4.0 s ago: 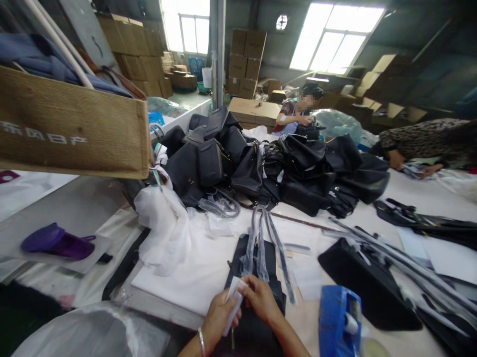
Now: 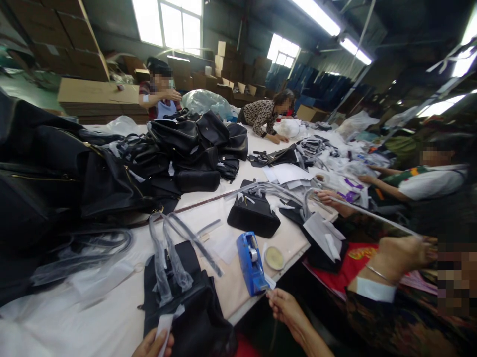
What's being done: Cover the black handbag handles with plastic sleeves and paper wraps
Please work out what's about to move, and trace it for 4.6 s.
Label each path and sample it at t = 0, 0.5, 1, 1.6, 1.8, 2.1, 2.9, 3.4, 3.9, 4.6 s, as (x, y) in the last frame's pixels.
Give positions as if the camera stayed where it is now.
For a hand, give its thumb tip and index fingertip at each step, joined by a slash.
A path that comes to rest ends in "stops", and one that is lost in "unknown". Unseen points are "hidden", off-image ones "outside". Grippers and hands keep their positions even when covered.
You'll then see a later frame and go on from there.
white paper wrap: hidden (158, 338) (157, 346) outside outside outside outside outside outside outside
right hand: (266, 293)/(270, 299) (267, 293)/(267, 297) (226, 315)/(225, 322) (166, 329)/(156, 339) (169, 327)/(157, 313) (157, 331)/(154, 318) (142, 330)/(141, 320) (132, 330)/(137, 319) outside/(132, 354) outside/(136, 348)

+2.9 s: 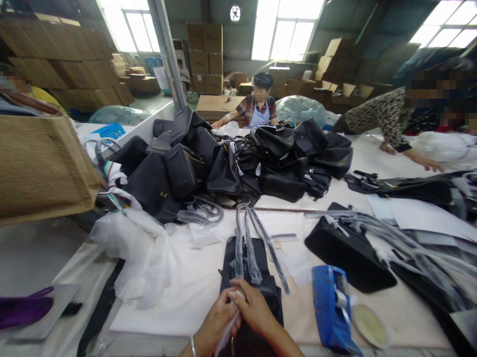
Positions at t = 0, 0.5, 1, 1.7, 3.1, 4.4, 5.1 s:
white paper wrap: (230, 319) (224, 323) (218, 318) (216, 322) hidden hidden (234, 311)
left hand: (236, 302)/(240, 294) (225, 308)/(234, 316) (216, 311)/(227, 303) (223, 316)/(231, 315) unknown
right hand: (236, 293)/(233, 284) (228, 286)/(228, 281) (223, 317)/(221, 303) (225, 340)/(223, 301) (366, 338)/(359, 334) outside outside

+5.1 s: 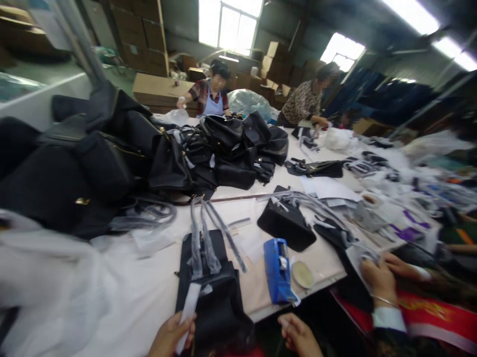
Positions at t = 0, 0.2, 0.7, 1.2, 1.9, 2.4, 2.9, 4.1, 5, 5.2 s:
black handbag with plastic-sleeved handles: (212, 294) (212, 294) (212, 294) (212, 294) (212, 294) (212, 294) (209, 296) (211, 289) (211, 280) (210, 280)
white paper wrap: (189, 312) (191, 315) (191, 314) (187, 312) (186, 312) (181, 316) (178, 316) (169, 327) stops
left hand: (197, 318)/(197, 322) (195, 317)/(196, 321) (188, 324)/(189, 324) (181, 323)/(184, 320) (178, 321)/(186, 300) (182, 326)/(183, 318) (180, 317)/(183, 307) (228, 324)/(230, 327) (243, 294)/(244, 298) (243, 290)/(244, 295)
right hand: (280, 321)/(279, 326) (238, 315)/(233, 315) (195, 317)/(185, 324) (192, 311)/(189, 287) (186, 307)/(187, 283) (175, 318)/(180, 277) (228, 285)/(225, 276) (246, 328)/(237, 320) (254, 253)/(251, 243) (253, 238)/(246, 228)

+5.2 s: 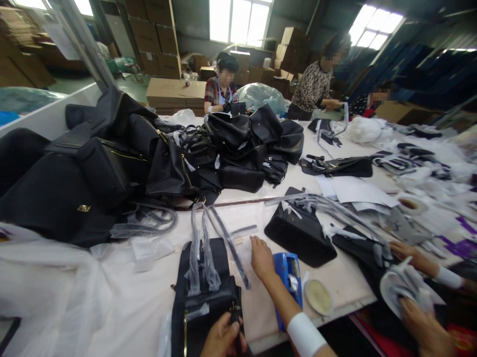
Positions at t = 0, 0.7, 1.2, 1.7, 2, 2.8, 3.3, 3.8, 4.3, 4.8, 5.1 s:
black handbag with plastic-sleeved handles: (206, 298) (204, 296) (201, 299) (206, 316) (205, 324) stops
white paper wrap: (250, 252) (256, 235) (240, 308) (239, 345) (238, 349) (241, 340) (244, 338) stops
left hand: (240, 321)/(243, 324) (237, 313)/(240, 314) (230, 305)/(233, 308) (238, 316)/(240, 318) (234, 317)/(235, 319) (239, 319)/(250, 312) (246, 317)/(255, 311) (251, 321)/(259, 307) (255, 323)/(264, 316) stops
right hand: (258, 252)/(251, 239) (264, 238)/(262, 235) (244, 314)/(236, 299) (248, 344)/(235, 334) (246, 350)/(234, 337) (248, 328)/(253, 309) (255, 325)/(263, 302) (257, 309)/(255, 296) (258, 308)/(256, 297) (260, 310)/(255, 301) (261, 308)/(257, 303)

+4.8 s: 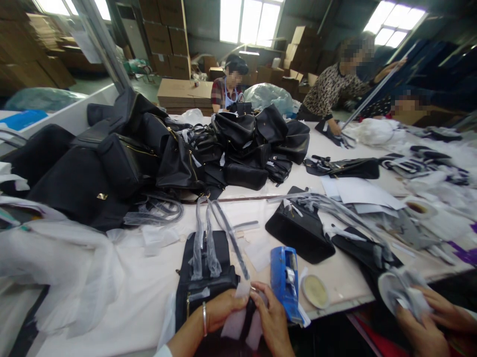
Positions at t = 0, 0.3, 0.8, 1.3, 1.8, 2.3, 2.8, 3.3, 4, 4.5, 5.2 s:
white paper wrap: (242, 314) (243, 315) (245, 316) (247, 311) (247, 314) (244, 313) (244, 313) (246, 312) (247, 312) (251, 305) (253, 316)
left hand: (251, 300)/(262, 298) (252, 301)/(261, 299) (256, 309)/(265, 304) (258, 306)/(262, 298) (253, 301)/(261, 298) (253, 297)/(259, 308) (252, 302)/(258, 308) (252, 298)/(257, 307) (254, 295)/(258, 297) (254, 299)/(256, 296) (261, 302)/(259, 300)
right hand: (255, 293)/(252, 286) (256, 292)/(253, 287) (256, 291)/(255, 284) (253, 285)/(253, 288) (261, 284)/(255, 283) (252, 297)/(245, 294) (251, 292)/(250, 298) (253, 294)/(251, 298) (252, 291)/(255, 300) (253, 289)/(259, 300) (261, 292)/(260, 303)

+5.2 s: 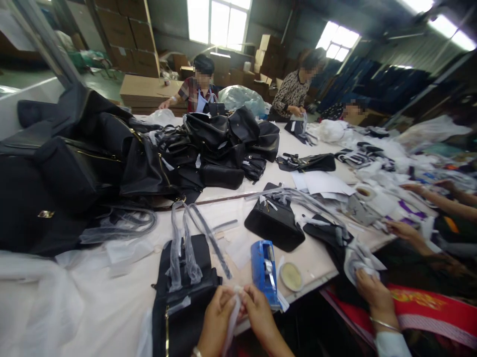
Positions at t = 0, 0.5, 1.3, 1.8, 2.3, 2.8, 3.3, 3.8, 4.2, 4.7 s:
white paper wrap: (233, 314) (228, 319) (226, 323) (226, 319) (227, 319) (226, 323) (229, 320) (229, 315) (221, 317) (231, 317)
left hand: (240, 299)/(239, 297) (239, 300)/(235, 302) (235, 301)/(231, 305) (234, 298)/(231, 303) (236, 298)/(233, 303) (235, 300)/(232, 306) (238, 302)/(236, 305) (235, 300)/(236, 306) (226, 294)/(232, 300) (237, 300)/(234, 300)
right hand: (240, 289)/(240, 300) (281, 291)/(280, 294) (279, 312)/(282, 323) (279, 315)/(281, 323) (279, 315)/(282, 323) (259, 320)/(257, 326) (241, 300)/(236, 306) (244, 298)/(241, 285) (233, 295)/(229, 297) (234, 291)/(232, 290)

